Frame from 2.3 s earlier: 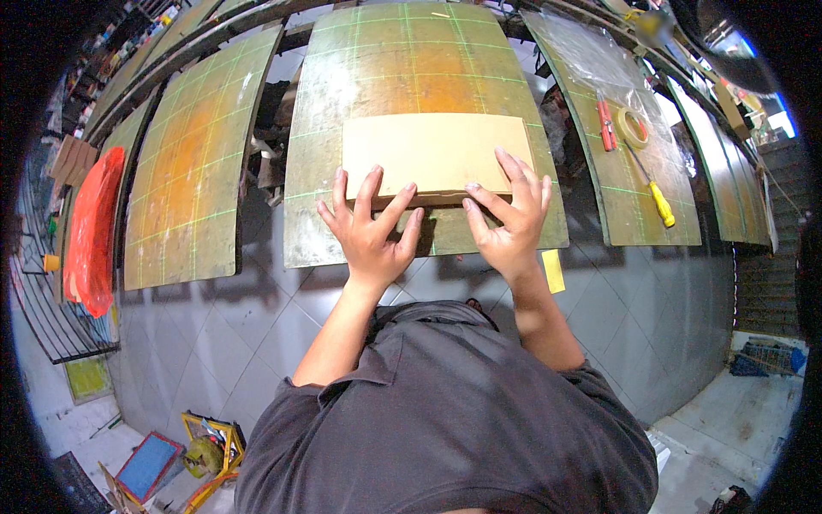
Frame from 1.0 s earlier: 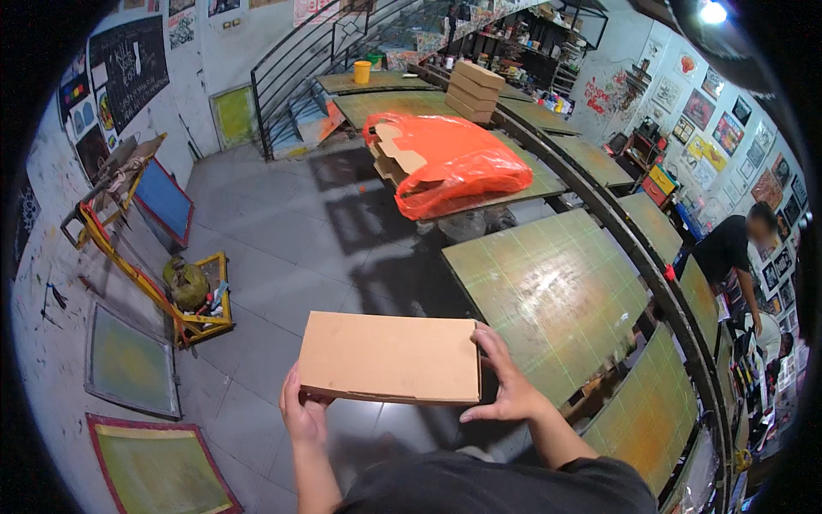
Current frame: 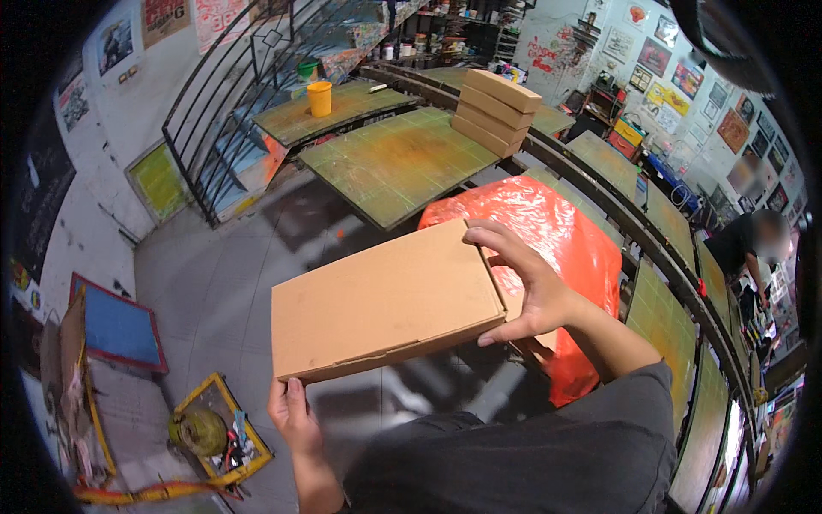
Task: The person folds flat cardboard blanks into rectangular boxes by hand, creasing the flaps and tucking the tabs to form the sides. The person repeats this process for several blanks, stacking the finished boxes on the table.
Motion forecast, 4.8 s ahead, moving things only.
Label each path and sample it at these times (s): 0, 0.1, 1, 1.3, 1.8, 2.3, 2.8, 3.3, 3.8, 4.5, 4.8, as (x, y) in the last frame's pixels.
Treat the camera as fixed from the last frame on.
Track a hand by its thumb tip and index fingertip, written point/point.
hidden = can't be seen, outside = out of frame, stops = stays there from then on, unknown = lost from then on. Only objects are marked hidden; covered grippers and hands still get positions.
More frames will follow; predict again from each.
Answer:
closed cardboard box: (385, 302) (348, 271) (465, 63) (511, 76) (503, 77) stops
die-cut cardboard box blank: (516, 308) (516, 308) (516, 308) (516, 308) (516, 308) (516, 308) (520, 297) (480, 306) (495, 312) (482, 306) (484, 299)
left hand: (288, 378)/(293, 357) (262, 343)/(268, 324) (424, 63)/(428, 48) (481, 69)/(482, 65) (452, 118)/(462, 105) (446, 279)/(463, 272) (480, 265)/(489, 263) (433, 293)/(441, 292) (434, 321)/(423, 286) (471, 338)/(477, 338) (463, 340)/(469, 335)
right hand: (486, 344)/(471, 237) (438, 317)/(428, 211) (511, 88)/(533, 78) (535, 89)/(555, 81) (475, 113)/(510, 117) (302, 390)/(317, 424) (319, 487)/(338, 502) (496, 414)/(490, 410) (504, 357)/(496, 359) (478, 358)/(492, 343) (485, 359)/(491, 349)

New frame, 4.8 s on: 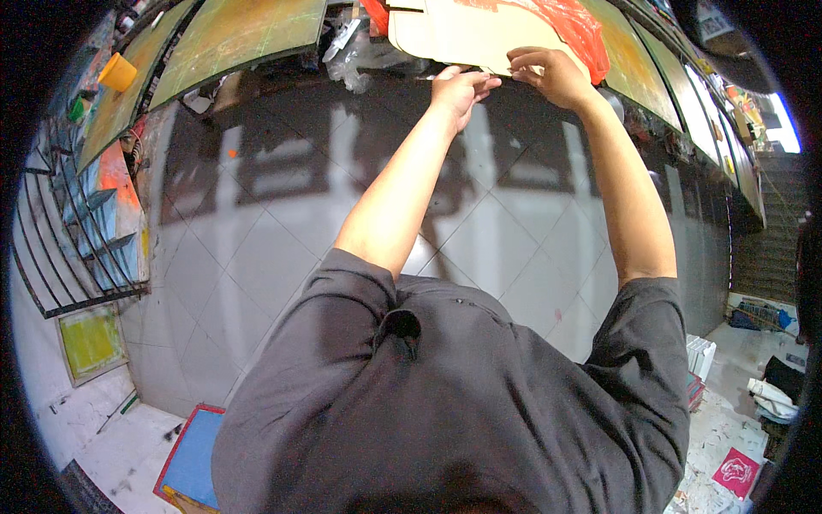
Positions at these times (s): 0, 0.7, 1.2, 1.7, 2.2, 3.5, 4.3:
die-cut cardboard box blank: (469, 33) (461, 25) (456, 115) (214, 291) (189, 363) (195, 437) outside
left hand: (485, 74)/(483, 69) (494, 39)/(490, 31) (402, 61)/(414, 59) (143, 306)/(145, 274) (201, 423)/(189, 398) (230, 414)/(218, 437) outside
right hand: (518, 77)/(513, 67) (555, 53)/(548, 44) (734, 249)/(741, 226) (270, 93)/(287, 58) (130, 222)/(125, 266) (156, 333)/(151, 343) outside

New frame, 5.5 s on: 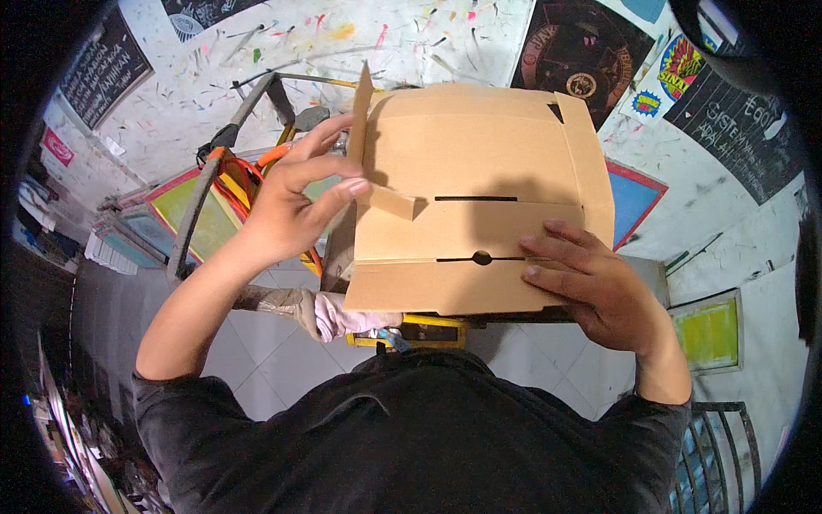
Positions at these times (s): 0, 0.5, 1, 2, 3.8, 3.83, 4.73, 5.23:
die-cut cardboard box blank: (475, 193) (477, 191) (492, 177) (497, 169) (486, 157) (484, 158) (572, 265) (621, 273)
left hand: (358, 183)/(362, 169) (364, 200)/(367, 172) (352, 199)/(369, 173) (357, 205)/(360, 182) (388, 125)/(376, 127) (388, 129)/(383, 131) (464, 216)/(488, 179) (586, 228)/(584, 178)
right hand: (566, 291)/(529, 270) (566, 294)/(539, 256) (589, 290)/(614, 199) (605, 221)/(639, 182) (505, 217)/(489, 197) (505, 226)/(489, 209) (674, 242)/(646, 208) (694, 302)/(696, 264)

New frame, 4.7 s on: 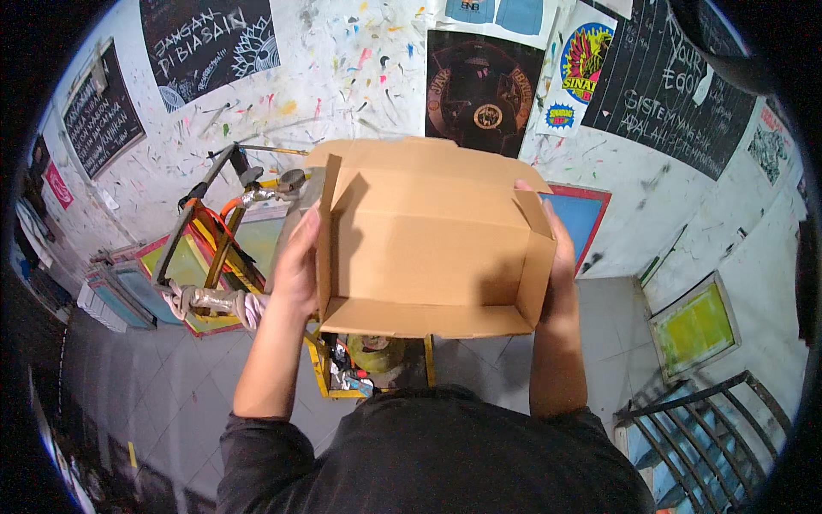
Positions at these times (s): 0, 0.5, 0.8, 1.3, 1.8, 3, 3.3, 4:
die-cut cardboard box blank: (430, 244) (493, 245) (509, 257) (417, 407) (456, 451) (492, 457) (491, 450) (486, 454)
left hand: (314, 210)/(347, 192) (414, 203)/(425, 174) (408, 246)/(415, 195) (315, 399)/(320, 370) (301, 414)/(352, 390) (386, 467)/(422, 462) (408, 463)/(424, 450) (408, 458)/(413, 444)
right hand: (547, 205)/(517, 188) (597, 256)/(605, 229) (614, 295)/(618, 246) (533, 406)/(523, 368) (595, 405)/(559, 388) (562, 413)/(541, 413) (555, 425)/(541, 417) (552, 434)/(544, 417)

